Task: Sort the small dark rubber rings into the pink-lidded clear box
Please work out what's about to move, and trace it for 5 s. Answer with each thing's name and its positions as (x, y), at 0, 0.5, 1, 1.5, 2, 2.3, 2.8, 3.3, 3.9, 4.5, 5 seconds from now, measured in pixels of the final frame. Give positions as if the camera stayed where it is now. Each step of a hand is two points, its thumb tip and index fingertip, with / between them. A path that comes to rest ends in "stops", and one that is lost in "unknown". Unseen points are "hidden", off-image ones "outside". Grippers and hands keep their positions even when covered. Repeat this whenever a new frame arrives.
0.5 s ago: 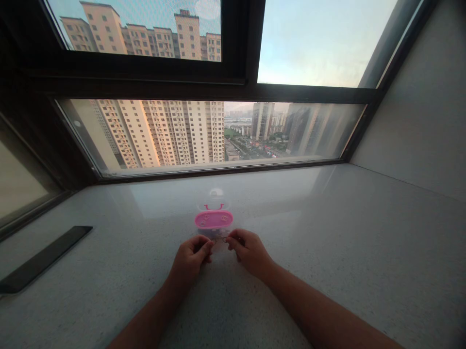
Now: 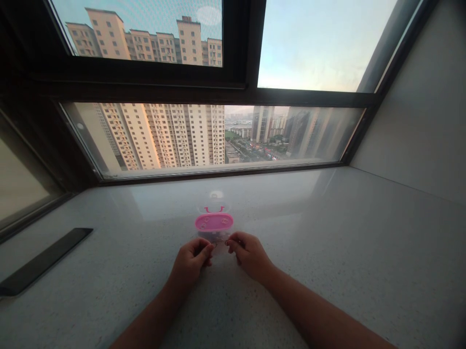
small dark rubber ring: (220, 242) (220, 243) (220, 248) (221, 252) (221, 252) (221, 254) (220, 253) (220, 253) (220, 256) (216, 242) (213, 226)
left hand: (214, 246)/(211, 252) (214, 246)/(213, 251) (217, 250)/(216, 256) (220, 255)/(219, 261) (220, 255)/(220, 260) (222, 258)/(221, 261) (221, 256)/(219, 261) (221, 256)/(217, 262) (222, 258)/(217, 261) (215, 244)/(211, 248) (212, 227)/(211, 228)
right hand: (230, 242)/(228, 247) (229, 243)/(228, 248) (226, 248)/(224, 253) (225, 251)/(223, 257) (225, 253)/(223, 259) (224, 255)/(222, 260) (224, 256)/(223, 259) (224, 255)/(223, 259) (223, 259)/(221, 262) (226, 242)/(223, 245) (227, 239)/(223, 242)

